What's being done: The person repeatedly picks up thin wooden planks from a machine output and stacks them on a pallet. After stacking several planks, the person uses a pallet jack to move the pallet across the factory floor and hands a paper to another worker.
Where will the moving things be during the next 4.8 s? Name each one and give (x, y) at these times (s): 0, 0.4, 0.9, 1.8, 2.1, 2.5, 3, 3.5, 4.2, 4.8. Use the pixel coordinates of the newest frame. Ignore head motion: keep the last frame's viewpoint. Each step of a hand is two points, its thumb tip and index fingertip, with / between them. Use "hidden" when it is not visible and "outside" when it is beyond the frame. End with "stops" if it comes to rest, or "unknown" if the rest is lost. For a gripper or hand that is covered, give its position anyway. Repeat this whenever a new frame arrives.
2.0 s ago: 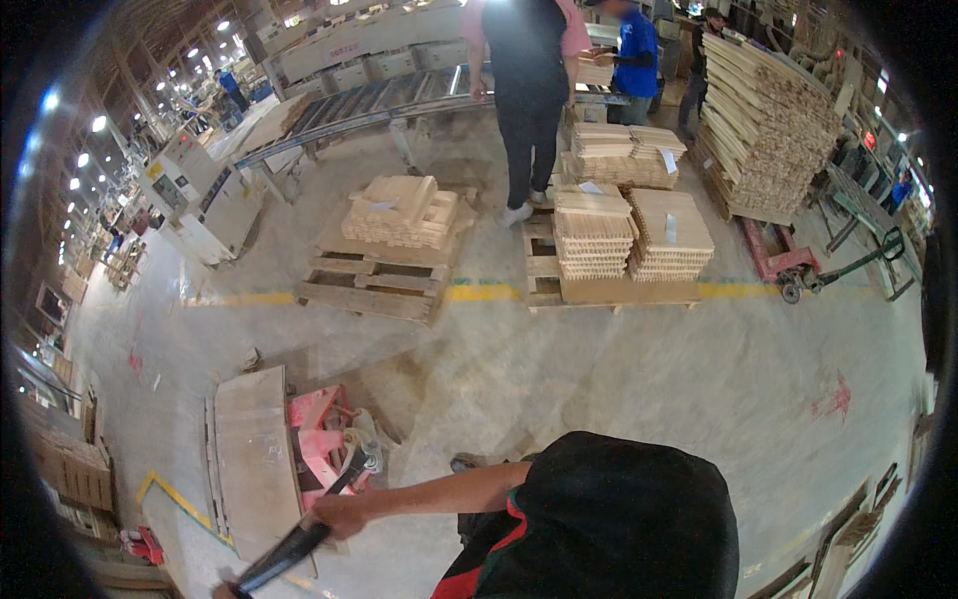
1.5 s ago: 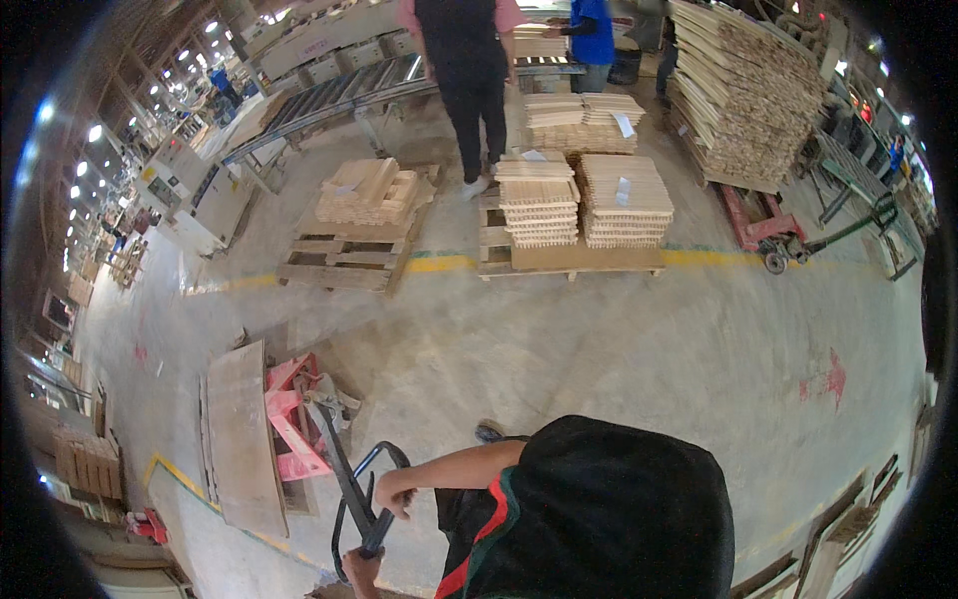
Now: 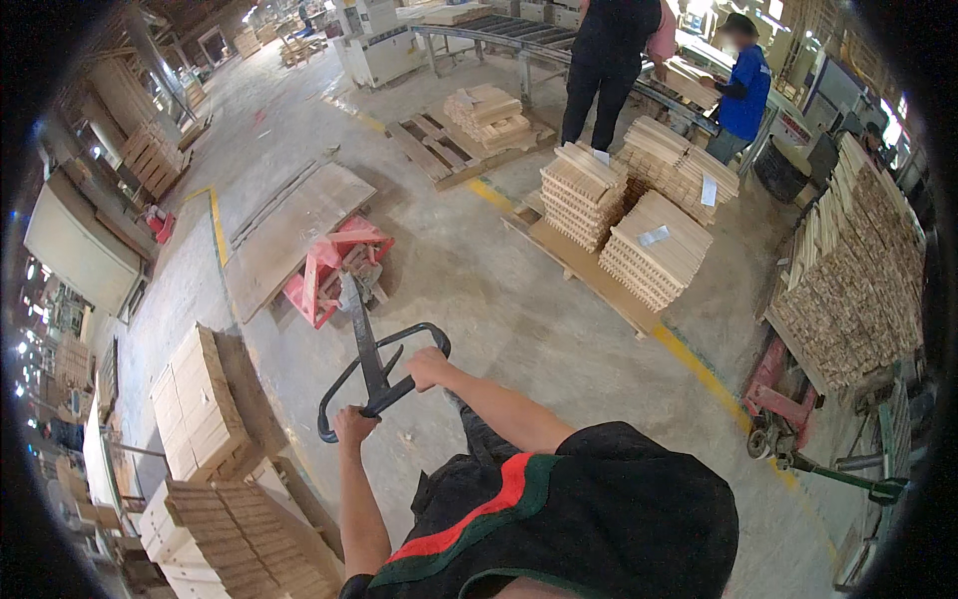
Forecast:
red pallet jack with black handle: (338, 270) (390, 329) (495, 432) (681, 554) (747, 576) outside outside hidden outside (792, 587)
wooden pallet topped with a flat board: (292, 232) (335, 280) (441, 383) (677, 551) (755, 579) outside hidden hidden outside (796, 572)
left hand: (379, 420)/(366, 416) (455, 489)/(438, 488) (580, 552)/(563, 553) outside outside outside unknown
right hand: (425, 383)/(423, 376) (507, 449)/(501, 441) (623, 506)/(618, 497) (738, 561)/(735, 555) (774, 568)/(772, 562) (815, 585)/(816, 582) unknown

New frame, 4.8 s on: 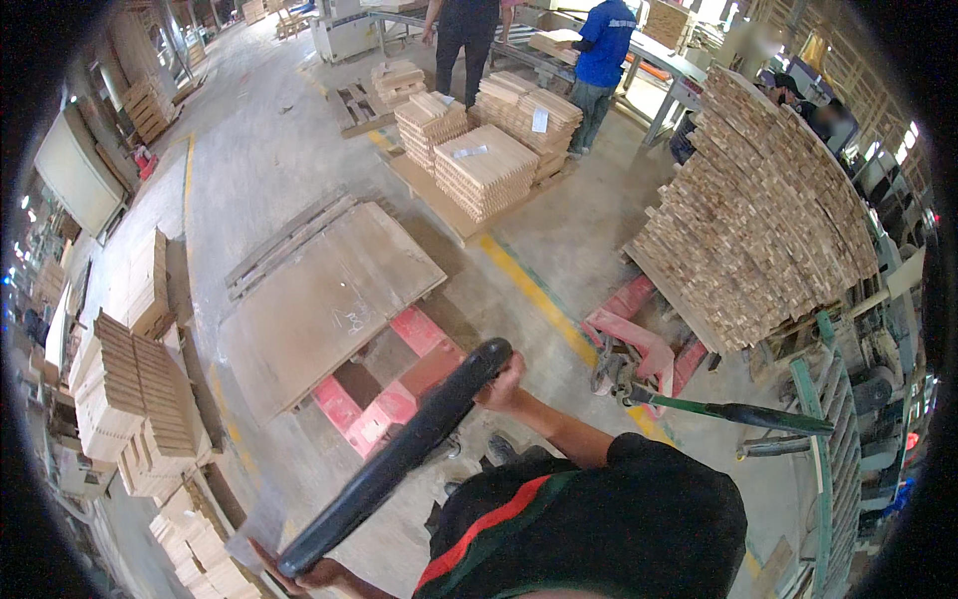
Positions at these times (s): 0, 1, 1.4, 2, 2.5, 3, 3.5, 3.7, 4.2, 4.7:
red pallet jack with black handle: (401, 401) (440, 324) (477, 301) (385, 396) stops
wooden pallet topped with a flat board: (329, 297) (384, 235) (426, 210) (311, 287) stops
white paper slip: (262, 524) (331, 351) (386, 253) (537, 133) (585, 90) (615, 73) (614, 63) (617, 66) (608, 48) (587, 31)
left hand: (289, 581)/(249, 547) (303, 452)/(277, 443) (438, 294)/(410, 289) (540, 126)/(535, 123) (569, 76)/(564, 72) (595, 63)/(593, 65) (595, 56)/(593, 58) (597, 58)/(596, 60) (588, 55)/(586, 57) (576, 63)/(573, 66)
right hand: (456, 383)/(472, 346) (441, 384)/(439, 363) (432, 393)/(422, 376) (557, 148)/(544, 149) (605, 102)/(605, 107) (635, 82)/(636, 85) (632, 69)/(633, 72) (634, 71)/(636, 74) (616, 49)/(617, 54) (595, 35)/(595, 37)

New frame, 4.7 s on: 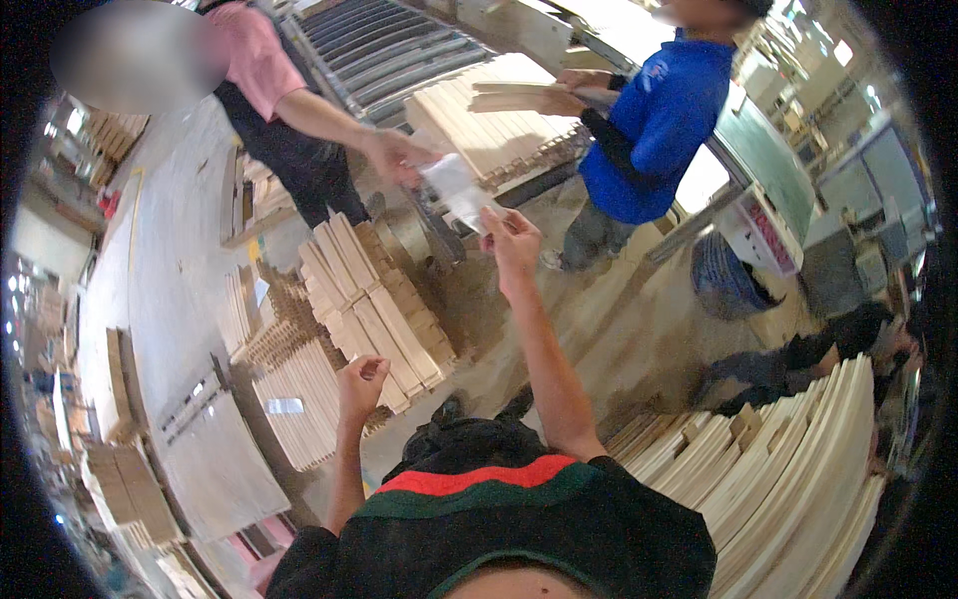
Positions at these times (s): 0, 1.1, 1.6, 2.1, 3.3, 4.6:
red pallet jack with black handle: (269, 551) (269, 551) (269, 551) outside outside outside
wooden pallet topped with a flat board: (217, 457) (217, 457) (217, 457) (217, 457) outside (142, 596)
left hand: (386, 363)/(383, 364) outside outside unknown
right hand: (487, 211)/(487, 219) (366, 479)/(375, 490) (347, 530)/(356, 533) outside outside outside

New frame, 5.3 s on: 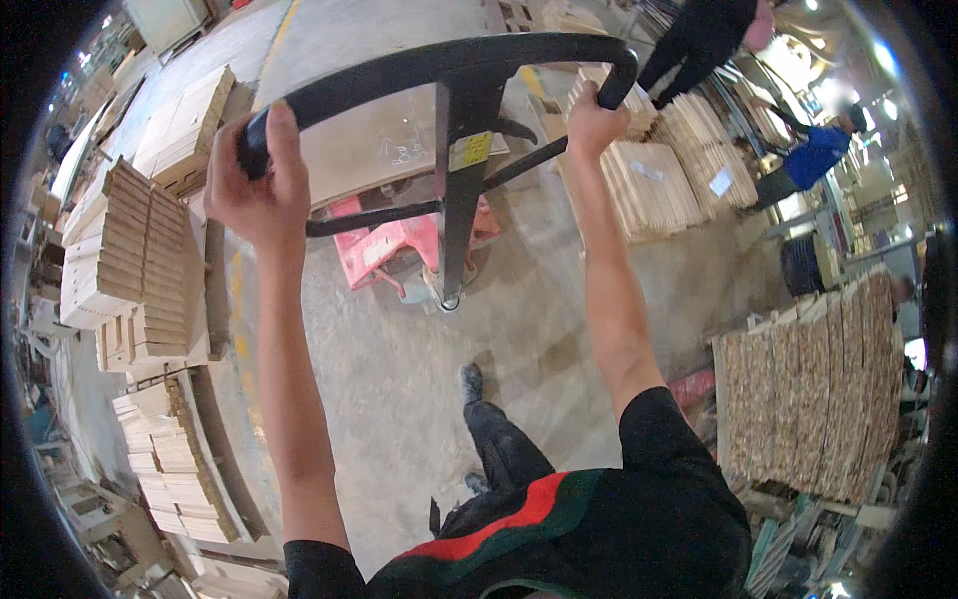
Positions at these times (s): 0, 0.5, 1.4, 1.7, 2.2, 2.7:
red pallet jack with black handle: (419, 240) (381, 143) (382, 41) (400, 18) (405, 3) outside
wooden pallet topped with a flat board: (382, 142) (335, 15) outside outside outside outside
left hand: (275, 104)/(266, 120) outside/(259, 2) outside outside outside outside
right hand: (585, 83)/(588, 97) outside/(479, 5) outside outside outside outside

